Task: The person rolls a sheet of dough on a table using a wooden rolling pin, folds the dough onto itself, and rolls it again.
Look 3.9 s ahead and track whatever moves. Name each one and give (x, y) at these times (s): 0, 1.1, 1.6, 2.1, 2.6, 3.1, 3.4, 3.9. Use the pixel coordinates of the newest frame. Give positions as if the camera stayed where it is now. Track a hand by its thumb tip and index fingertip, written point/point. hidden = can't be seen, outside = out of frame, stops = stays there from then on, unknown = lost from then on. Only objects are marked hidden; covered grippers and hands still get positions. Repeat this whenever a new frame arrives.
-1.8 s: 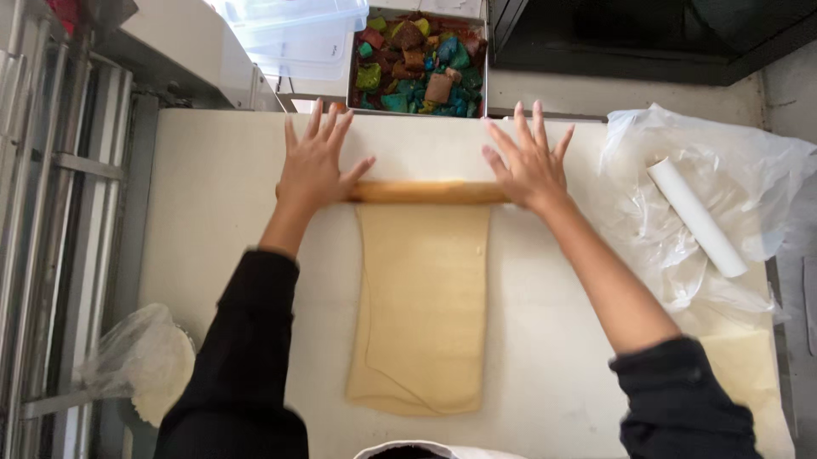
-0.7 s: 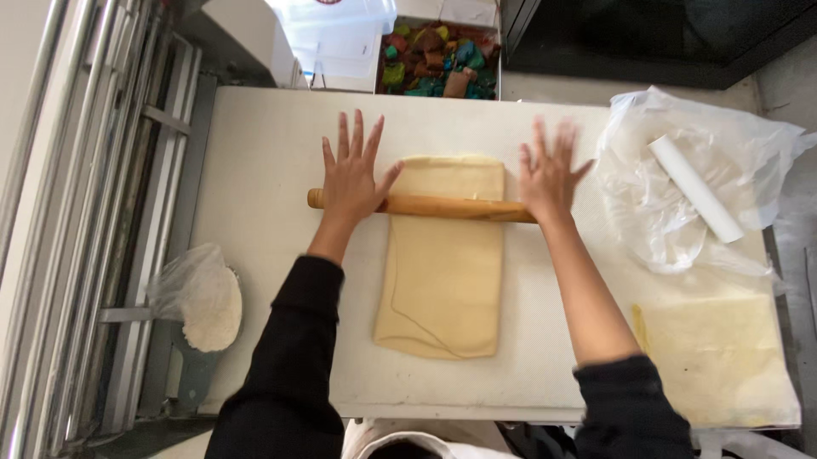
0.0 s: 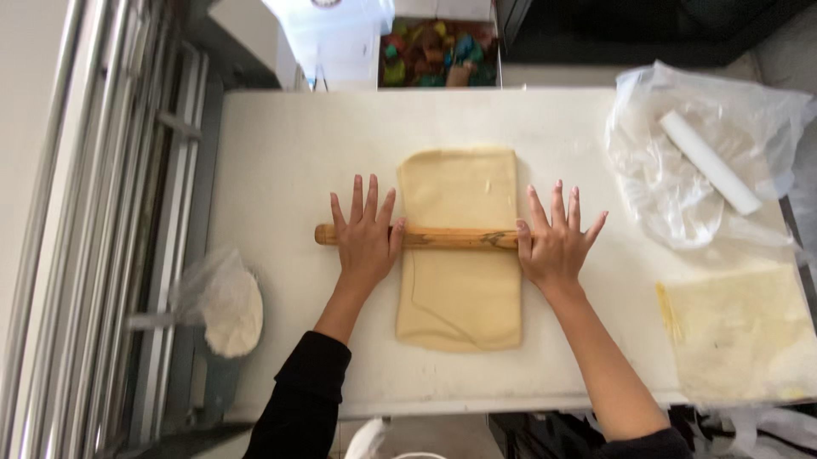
long wooden rolling pin: (442, 238) (436, 240) (430, 251) (423, 289) (426, 364) (431, 269) (436, 233) (429, 248)
left hand: (402, 214)/(389, 181) (388, 228)/(362, 201) (384, 195)/(356, 157) (385, 276)/(357, 240) (375, 389)/(346, 361) (394, 225)/(367, 187) (386, 121)/(368, 97) (383, 178)/(366, 140)
right hand: (520, 218)/(532, 187) (509, 248)/(523, 213) (521, 179)/(539, 146) (515, 263)/(533, 224) (515, 387)/(542, 353) (525, 231)/(541, 197) (530, 122)/(550, 96) (520, 179)/(537, 141)

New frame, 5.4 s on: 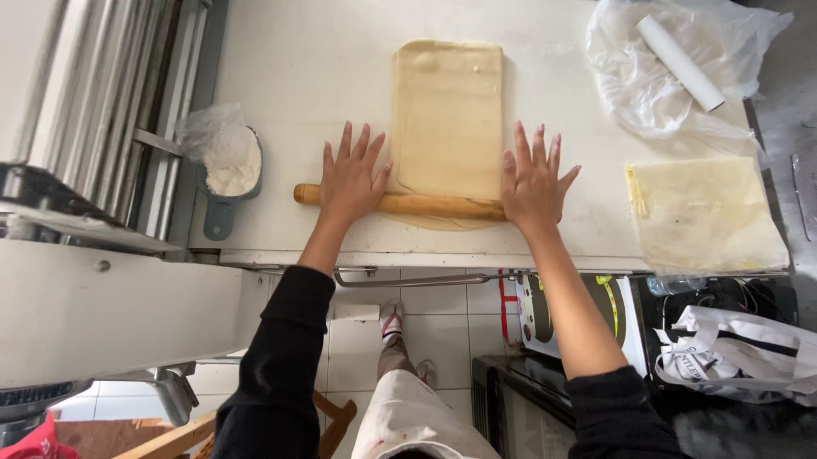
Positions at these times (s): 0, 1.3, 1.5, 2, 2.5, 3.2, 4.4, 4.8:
long wooden rolling pin: (424, 205) (434, 147) (425, 153) (424, 171) (428, 147) (427, 163) (433, 156) (426, 179)
left hand: (388, 164)/(379, 133) (409, 109)/(383, 81) (404, 142)/(369, 107) (391, 172)/(366, 137) (403, 128)/(369, 96) (404, 139)/(379, 107) (400, 108)/(388, 63) (411, 168)/(382, 134)
right hand: (508, 154)/(520, 125) (506, 94)/(514, 75) (488, 126)/(505, 104) (482, 164)/(508, 125) (484, 119)/(505, 93) (498, 139)/(511, 110) (499, 86)/(523, 49) (488, 157)/(509, 124)

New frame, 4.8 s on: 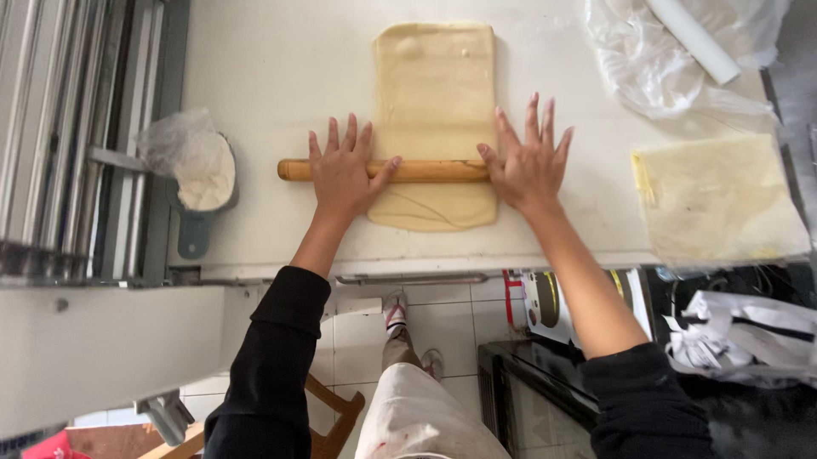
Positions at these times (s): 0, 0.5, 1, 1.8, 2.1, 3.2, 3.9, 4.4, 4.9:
long wooden rolling pin: (415, 171) (403, 211) (413, 146) (419, 125) (414, 112) (414, 92) (416, 65) (414, 26) (409, 43)
left hand: (398, 160)/(367, 125) (380, 251)/(343, 200) (397, 130)/(372, 89) (393, 126)/(374, 68) (375, 62)/(349, 27) (375, 43)/(353, 16) (378, 11)/outside outside (388, 4)/outside
right hand: (480, 146)/(500, 109) (462, 246)/(490, 201) (489, 135)/(500, 102) (496, 115)/(499, 84) (503, 70)/(505, 64) (486, 38)/(498, 15) (488, 14)/outside outside outside

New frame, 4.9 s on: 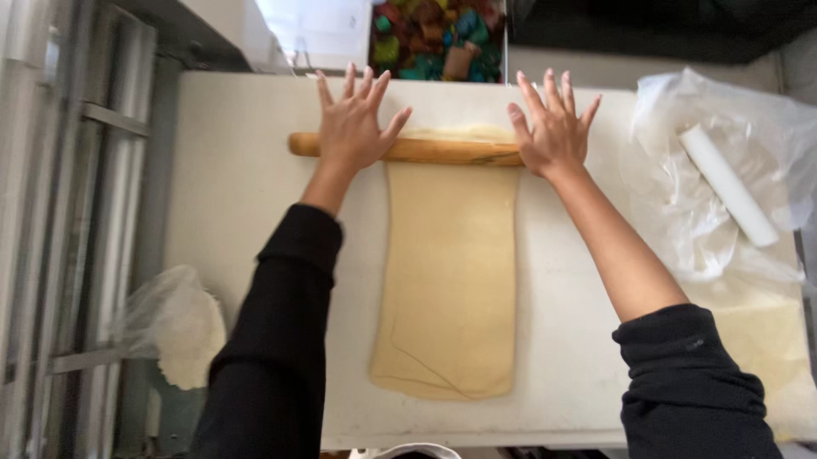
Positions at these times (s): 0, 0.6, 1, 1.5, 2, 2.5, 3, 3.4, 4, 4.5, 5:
long wooden rolling pin: (429, 152) (437, 131) (438, 151) (437, 178) (445, 222) (429, 264) (430, 309) (425, 312) (427, 302) (428, 378) (473, 332)
left hand: (407, 110)/(383, 72) (414, 95)/(388, 50) (416, 140)/(390, 101) (406, 184)/(386, 146) (365, 195)/(343, 160) (351, 209)/(340, 177) (373, 289)/(342, 244) (368, 300)/(336, 258) (391, 246)/(350, 187) (357, 392)/(349, 364) (392, 322)/(380, 293)
right hand: (512, 110)/(523, 77) (506, 90)/(515, 67) (513, 134)/(519, 109) (519, 186)/(528, 156) (546, 174)/(566, 136) (543, 206)/(570, 168) (516, 283)/(536, 239) (517, 312)/(535, 265) (521, 229)/(547, 187) (494, 391)/(516, 357) (543, 348)/(550, 319)

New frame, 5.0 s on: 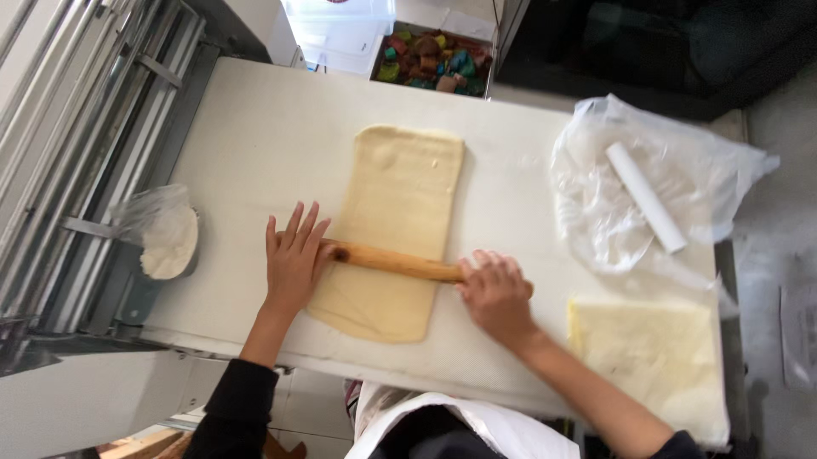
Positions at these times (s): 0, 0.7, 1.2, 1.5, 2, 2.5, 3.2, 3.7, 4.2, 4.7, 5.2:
long wooden rolling pin: (398, 263) (416, 202) (411, 189) (416, 205) (414, 191) (417, 179) (417, 160) (412, 172) (405, 213) (368, 262) (521, 173)
left hand: (333, 244)/(327, 218) (373, 150)/(368, 115) (368, 111)/(354, 93) (372, 191)/(364, 145) (361, 163)/(356, 129) (353, 142)/(357, 118) (366, 135)/(360, 97) (351, 140)/(350, 117) (355, 173)/(345, 135) (298, 252)/(285, 213) (381, 223)/(368, 170)
right hand: (458, 287)/(464, 259) (471, 189)/(481, 154) (471, 155)/(488, 126) (452, 224)/(461, 183) (445, 203)/(457, 164) (441, 188)/(454, 149) (444, 152)/(451, 117) (441, 190)/(454, 155) (461, 166)/(475, 133) (448, 307)/(440, 278) (535, 254)/(558, 229)

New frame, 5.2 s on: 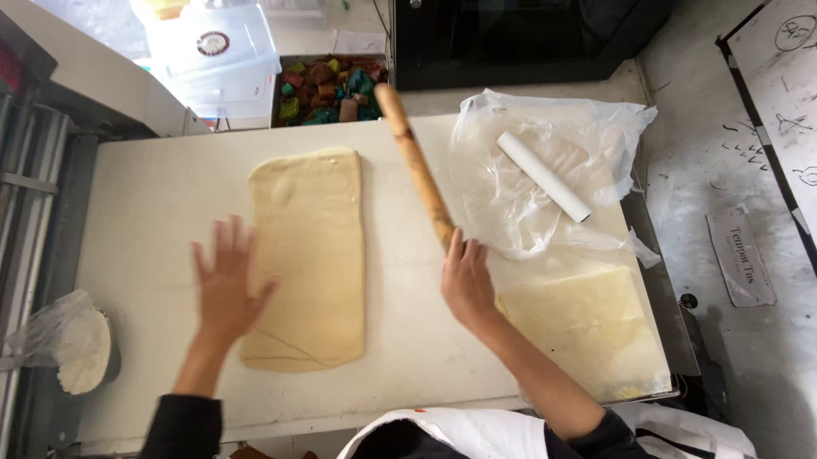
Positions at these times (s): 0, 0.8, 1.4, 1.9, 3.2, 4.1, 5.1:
long wooden rolling pin: (423, 181) (442, 186) stops
short white rolling pin: (544, 176) (543, 165) (284, 266) (283, 238) (288, 196) (292, 155) (259, 281)
left hand: (278, 277)/(248, 228) (220, 292)/(175, 264) (268, 255)/(243, 216) (270, 188)/(253, 156) (282, 190)/(269, 155) (274, 111)/(264, 81) (257, 283)/(233, 245)
right hand: (448, 260)/(462, 230) (541, 177)/(566, 176) (291, 273)/(299, 243) (290, 202)/(296, 170) (281, 201)/(285, 164) (287, 114)/(294, 87) (255, 282)/(265, 238)

